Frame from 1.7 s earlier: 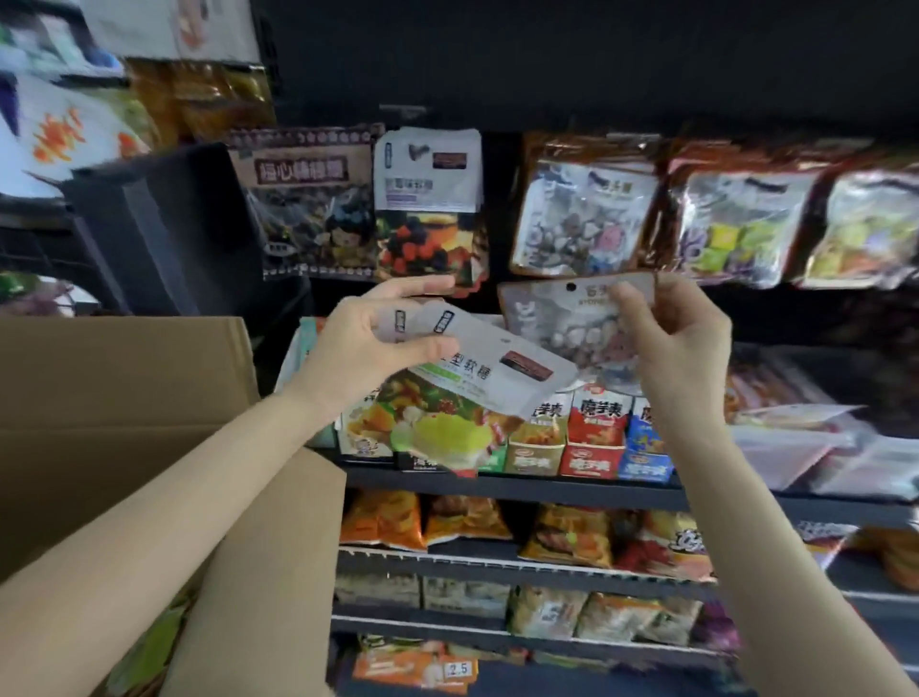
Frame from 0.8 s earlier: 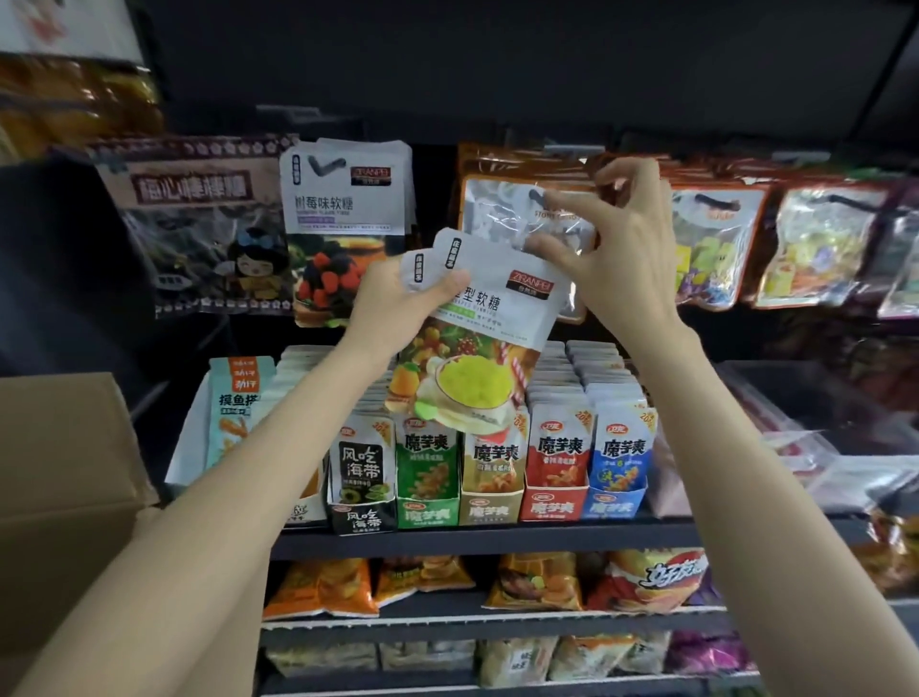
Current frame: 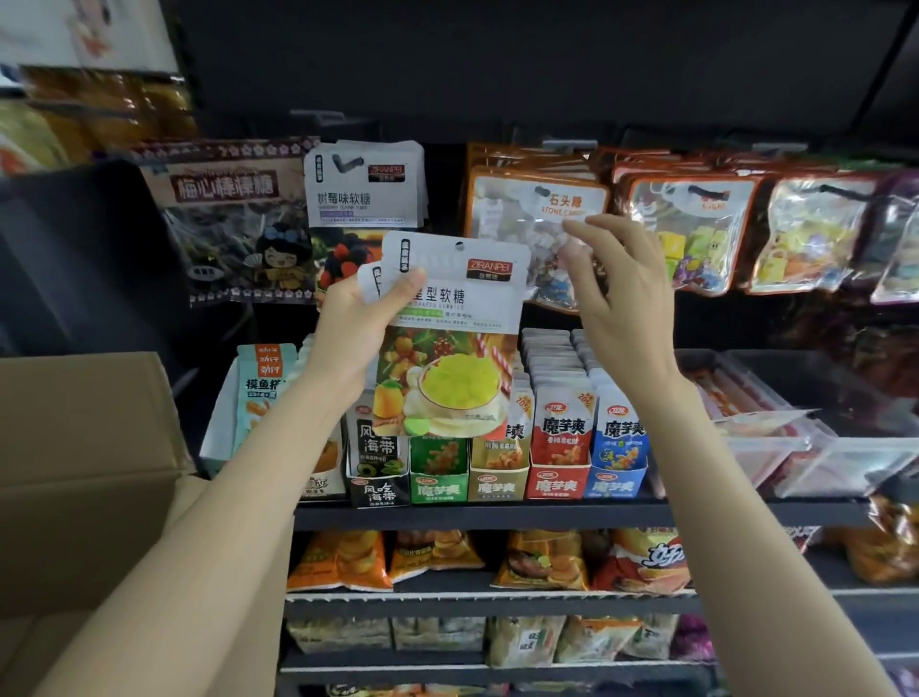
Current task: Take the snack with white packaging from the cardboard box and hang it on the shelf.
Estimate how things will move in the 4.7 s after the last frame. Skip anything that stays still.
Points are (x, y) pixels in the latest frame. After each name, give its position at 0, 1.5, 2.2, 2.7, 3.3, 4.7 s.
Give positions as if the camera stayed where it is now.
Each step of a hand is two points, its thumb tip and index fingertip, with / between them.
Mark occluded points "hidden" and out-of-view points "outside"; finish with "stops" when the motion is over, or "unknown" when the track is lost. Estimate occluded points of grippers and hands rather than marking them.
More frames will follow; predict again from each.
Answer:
white and green star gummy pouch: (452, 335) (363, 254) (345, 215) hidden hidden hidden
white raspberry gummy pouch: (373, 287) (187, 315) (304, 254) (335, 257) (343, 256) (265, 295)
left hand: (422, 272)/(428, 265) (149, 216)/(144, 214) (265, 197)/(302, 207) (321, 255)/(292, 177) (333, 257)/(298, 180) outside
right hand: (574, 242)/(568, 223) (390, 191)/(383, 158) (296, 320)/(296, 218) (380, 243)/(389, 162) (371, 237)/(403, 173) (73, 632)/(119, 552)

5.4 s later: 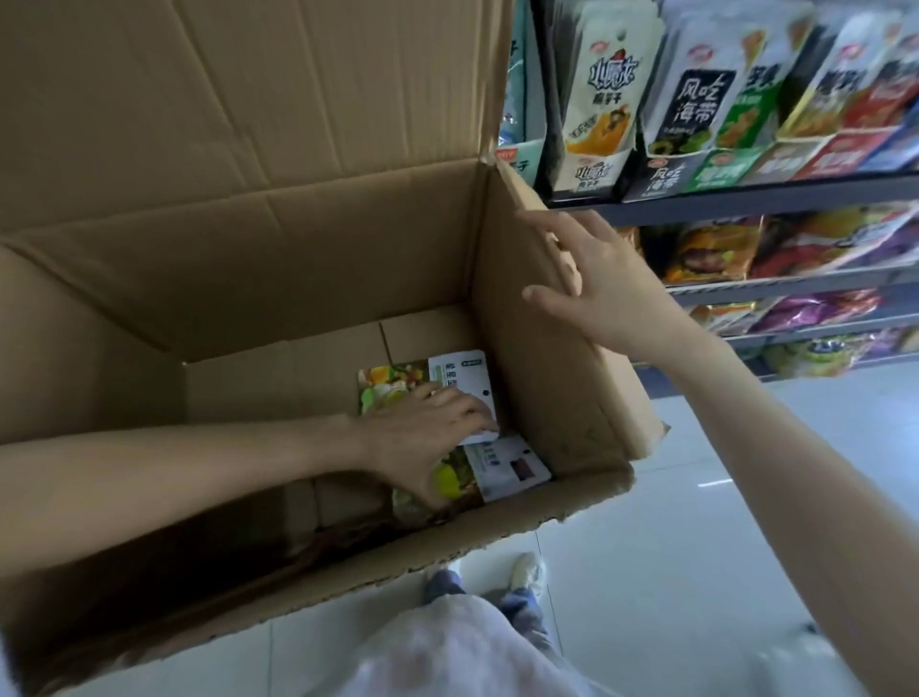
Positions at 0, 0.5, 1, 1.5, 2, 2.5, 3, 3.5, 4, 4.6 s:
white and green star gummy pouch: (474, 477) (458, 447) (441, 416) (417, 407) (427, 395) (434, 381) (391, 282) outside outside outside
white and green star gummy pouch: (428, 388) (428, 388) (428, 388) (428, 388) (428, 388) (432, 361) (376, 266) outside outside outside
white chocolate candy pouch: hidden hidden (382, 531) (382, 531) (403, 469) (410, 438) (389, 353) outside outside outside
right hand: (526, 286)/(521, 209) (524, 286)/(514, 209) (522, 284)/(512, 209) (522, 284)/(513, 208) (522, 283)/(512, 208) (522, 282)/(514, 204) (518, 243)/(514, 184) outside outside outside

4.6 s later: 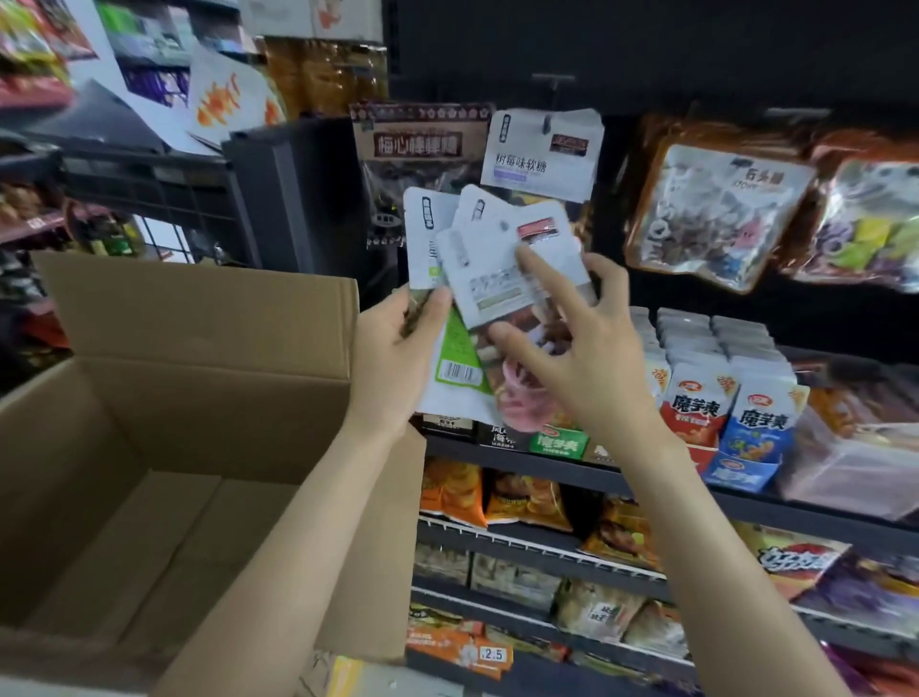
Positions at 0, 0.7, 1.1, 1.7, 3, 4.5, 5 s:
white and green star gummy pouch: (462, 338) (478, 261) (403, 256) (504, 273) (553, 192) (571, 105) (571, 105)
white and green star gummy pouch: (427, 259) (433, 205) (328, 211) (405, 232) (503, 269) (524, 194) (522, 208)
white chocolate candy pouch: (520, 313) (540, 207) (534, 196) (546, 153) (546, 153) hidden hidden
left hand: (440, 292)/(459, 295) (446, 215)/(441, 254) (347, 238)/(358, 258) (409, 245)/(420, 248) (515, 265)/(503, 236) (515, 192)/(502, 124) (509, 183)/(512, 122)
right hand: (496, 321)/(521, 245) (501, 194)/(561, 135) (518, 201)/(557, 139) (517, 279)/(537, 275) (530, 177)/(578, 105) (545, 210)/(589, 131) (537, 209)/(585, 142)

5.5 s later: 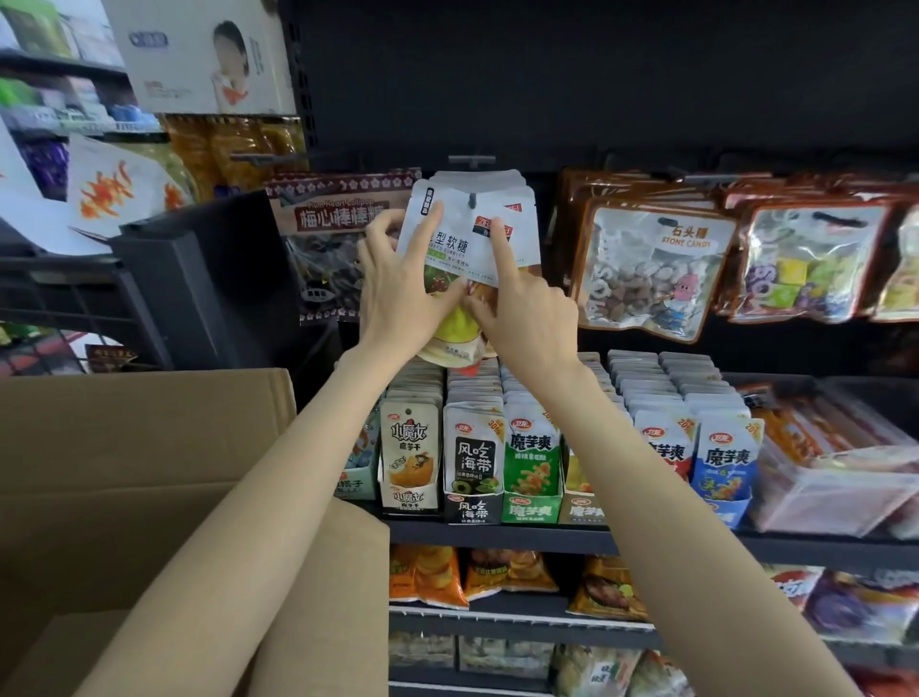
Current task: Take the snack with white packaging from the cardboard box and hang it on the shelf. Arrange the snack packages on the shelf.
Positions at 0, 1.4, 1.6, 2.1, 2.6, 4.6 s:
white and green star gummy pouch: (467, 273) (821, 283) hidden hidden hidden hidden
left hand: (460, 275)/(433, 202) outside outside outside outside outside
right hand: (471, 285)/(507, 207) outside outside outside outside outside

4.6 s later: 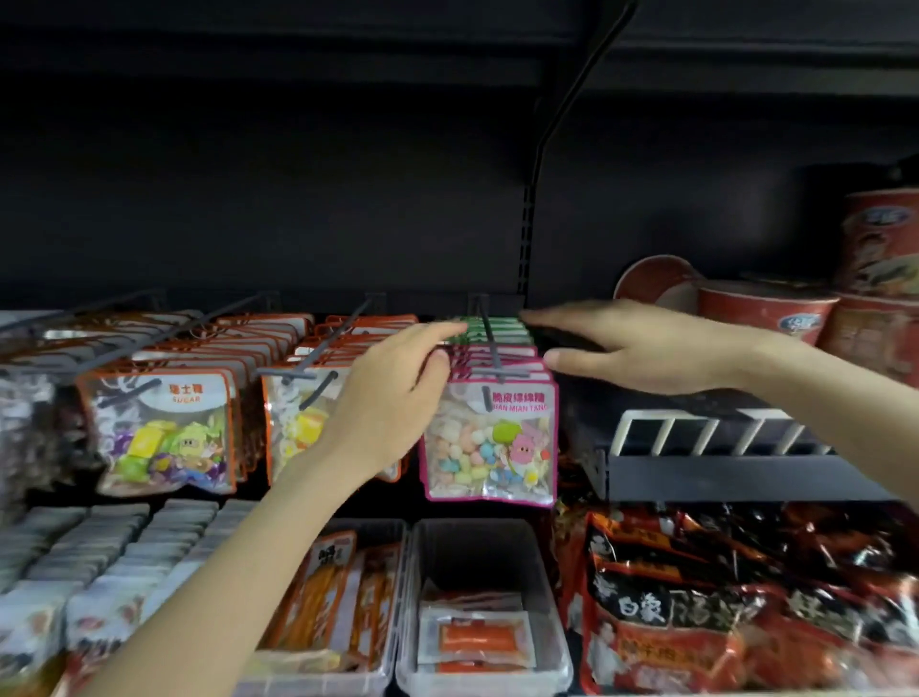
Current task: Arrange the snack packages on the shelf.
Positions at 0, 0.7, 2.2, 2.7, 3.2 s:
pink-edged candy pouches: (490, 435) (491, 432) (534, 456) stops
left hand: (440, 340)/(464, 312) (503, 437)/(482, 360) unknown
right hand: (536, 356)/(515, 321) (503, 421)/(536, 359) unknown

